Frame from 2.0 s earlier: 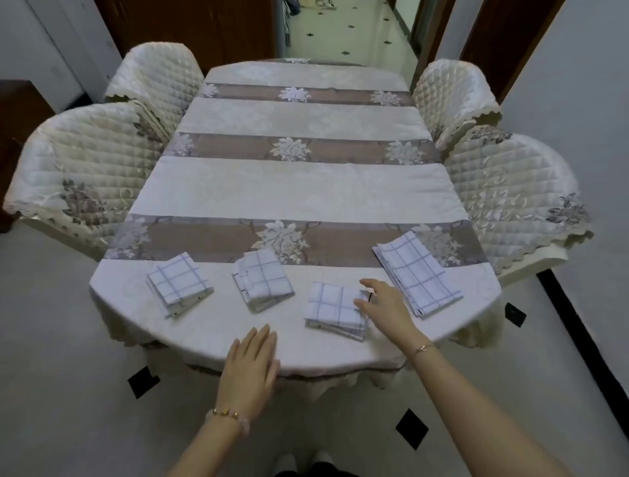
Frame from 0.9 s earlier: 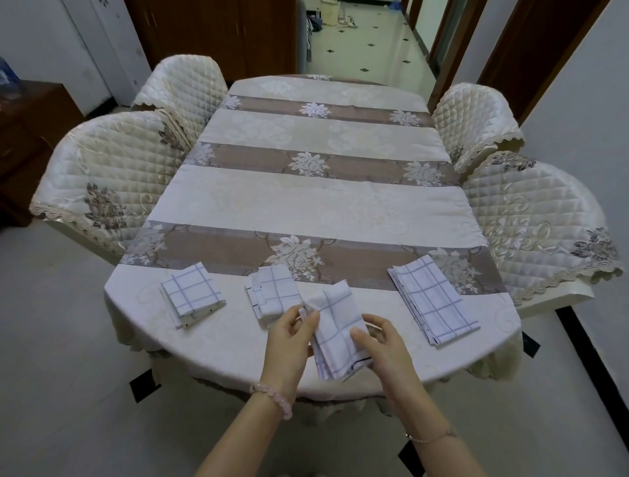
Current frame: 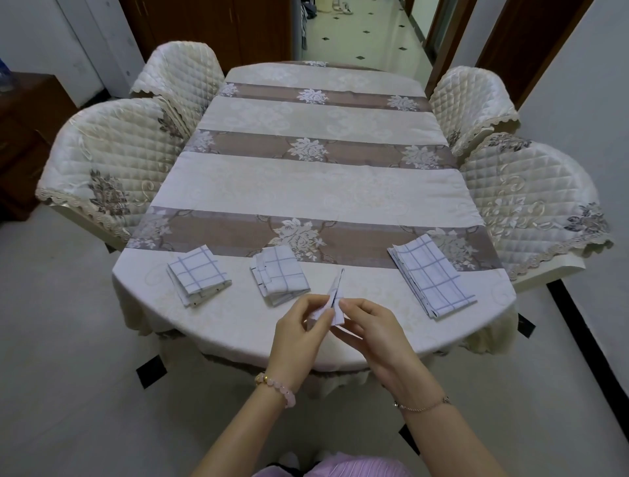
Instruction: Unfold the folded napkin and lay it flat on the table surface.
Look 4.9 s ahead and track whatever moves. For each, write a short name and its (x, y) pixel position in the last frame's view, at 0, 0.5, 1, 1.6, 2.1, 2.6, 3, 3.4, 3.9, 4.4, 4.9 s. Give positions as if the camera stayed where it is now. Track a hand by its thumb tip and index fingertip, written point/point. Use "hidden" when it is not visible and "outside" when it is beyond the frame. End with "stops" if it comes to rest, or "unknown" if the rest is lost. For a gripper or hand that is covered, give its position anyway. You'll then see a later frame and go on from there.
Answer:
white checkered napkin: (331, 303) (326, 347) (332, 338) (347, 339) (343, 350) (338, 376) (366, 360) (328, 347) (319, 348) (313, 339) (317, 342)
left hand: (333, 307)/(334, 300) (283, 292)/(286, 300) (309, 318)/(301, 293) (350, 336)/(348, 336) (315, 321)/(322, 340) (285, 313)/(290, 315) (309, 351)/(312, 358) (319, 319)/(313, 331) (275, 303)/(278, 307) (253, 264)/(251, 259) (303, 369)/(304, 350)
right hand: (339, 304)/(330, 309) (366, 307)/(358, 311) (359, 330)/(349, 327) (355, 326)/(340, 321) (368, 337)/(367, 332) (400, 311)/(390, 309) (416, 299)/(416, 292) (317, 351)/(327, 324) (381, 309)/(375, 310) (386, 271)/(383, 279) (395, 291)/(392, 298)

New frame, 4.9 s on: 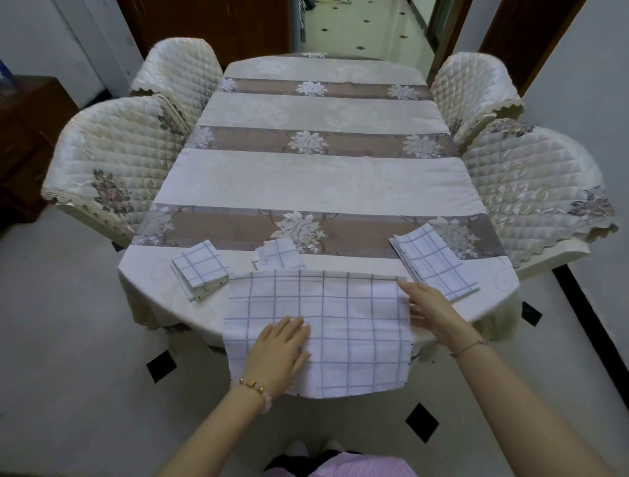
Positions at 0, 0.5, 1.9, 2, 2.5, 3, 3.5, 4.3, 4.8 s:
white checkered napkin: (319, 332) (318, 333) (265, 387) (248, 397) outside outside outside (78, 109) (163, 156)
left hand: (306, 358)/(308, 340) (313, 347)/(310, 314) (108, 348)/(108, 369) (71, 380)/(80, 395) outside outside outside (78, 46)/(83, 53) (198, 85)/(195, 87)
right hand: (397, 280)/(394, 287) (396, 369)/(390, 365) (367, 285)/(391, 306) (341, 284)/(359, 303) (163, 324)/(181, 335) outside outside (136, 89)/(136, 97) (203, 164)/(205, 180)

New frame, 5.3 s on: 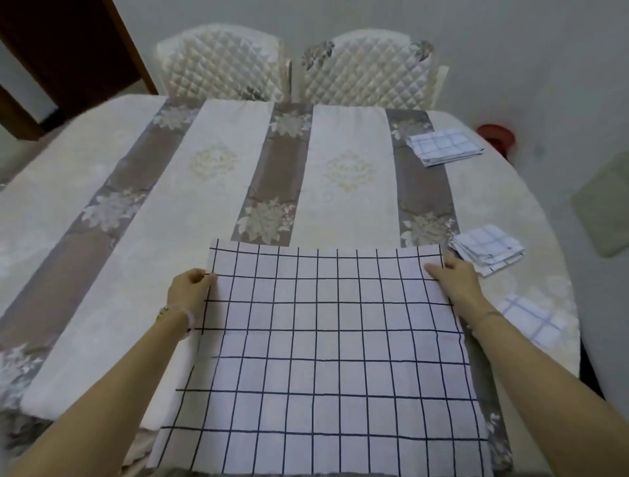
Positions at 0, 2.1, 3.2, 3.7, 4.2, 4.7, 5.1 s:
white checkered napkin: (327, 349) (373, 311) stops
white checkered napkin: (444, 147) (444, 147) (444, 147) (444, 147) (444, 147) (444, 147) (432, 157)

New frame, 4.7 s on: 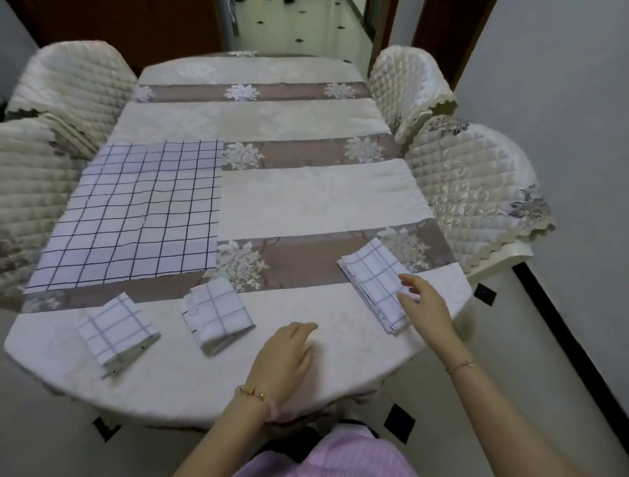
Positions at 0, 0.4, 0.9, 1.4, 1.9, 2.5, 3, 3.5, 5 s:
white checkered napkin: (378, 282) (379, 285) (375, 265) (340, 284) (335, 271) (335, 284) (349, 286) (340, 273) (328, 304)
left hand: (311, 343)/(317, 329) (307, 345)/(304, 332) (324, 299)/(315, 288) (341, 283)/(342, 290) (335, 278)/(346, 272) (284, 305)/(290, 305) (294, 286)/(302, 289) (340, 258)/(336, 267) (294, 326)/(290, 317)
right hand: (400, 294)/(396, 278) (405, 285)/(406, 273) (399, 271)/(393, 266) (372, 274)/(374, 251) (349, 283)/(345, 268) (390, 282)/(389, 289) (397, 271)/(390, 261) (336, 236)/(338, 237) (373, 263)/(373, 271)

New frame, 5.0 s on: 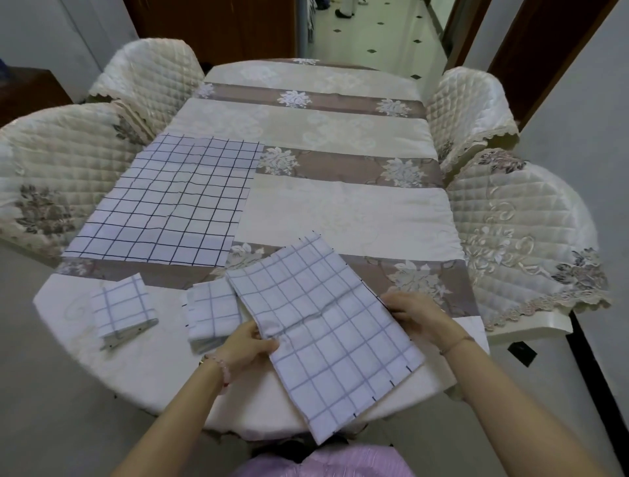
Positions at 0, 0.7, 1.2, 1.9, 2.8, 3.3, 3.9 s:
white checkered napkin: (324, 329) (322, 330) (344, 346) (343, 335) outside outside outside
left hand: (281, 345)/(281, 334) (360, 339)/(349, 308) (360, 336)/(363, 330) (245, 272)/(250, 276) (545, 425)/(534, 433) outside outside
right hand: (379, 298)/(379, 305) (364, 336)/(362, 340) (368, 327)/(356, 329) (476, 358)/(472, 353) outside outside outside

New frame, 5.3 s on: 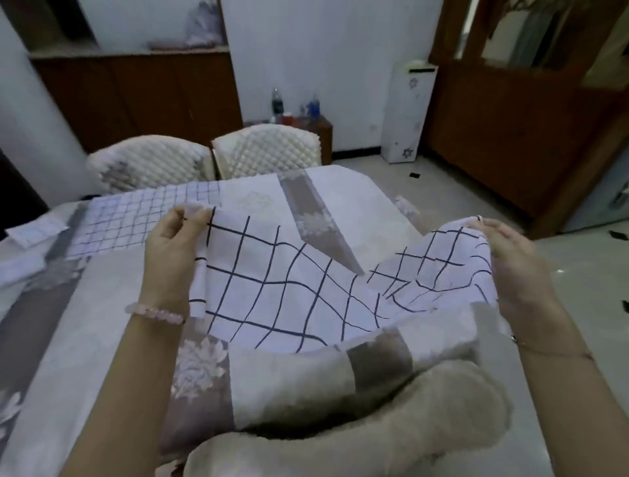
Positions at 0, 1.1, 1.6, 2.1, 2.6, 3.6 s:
white checkered napkin: (339, 290) (326, 302) (327, 306) stops
left hand: (207, 205)/(209, 214) (233, 323)/(229, 327) (286, 329)/(288, 311) (326, 341)/(316, 333) (291, 328)/(266, 313) unknown
right hand: (474, 212)/(467, 224) (406, 279)/(404, 284) (387, 276)/(379, 266) (360, 282)/(358, 266) (394, 316)/(384, 300) unknown

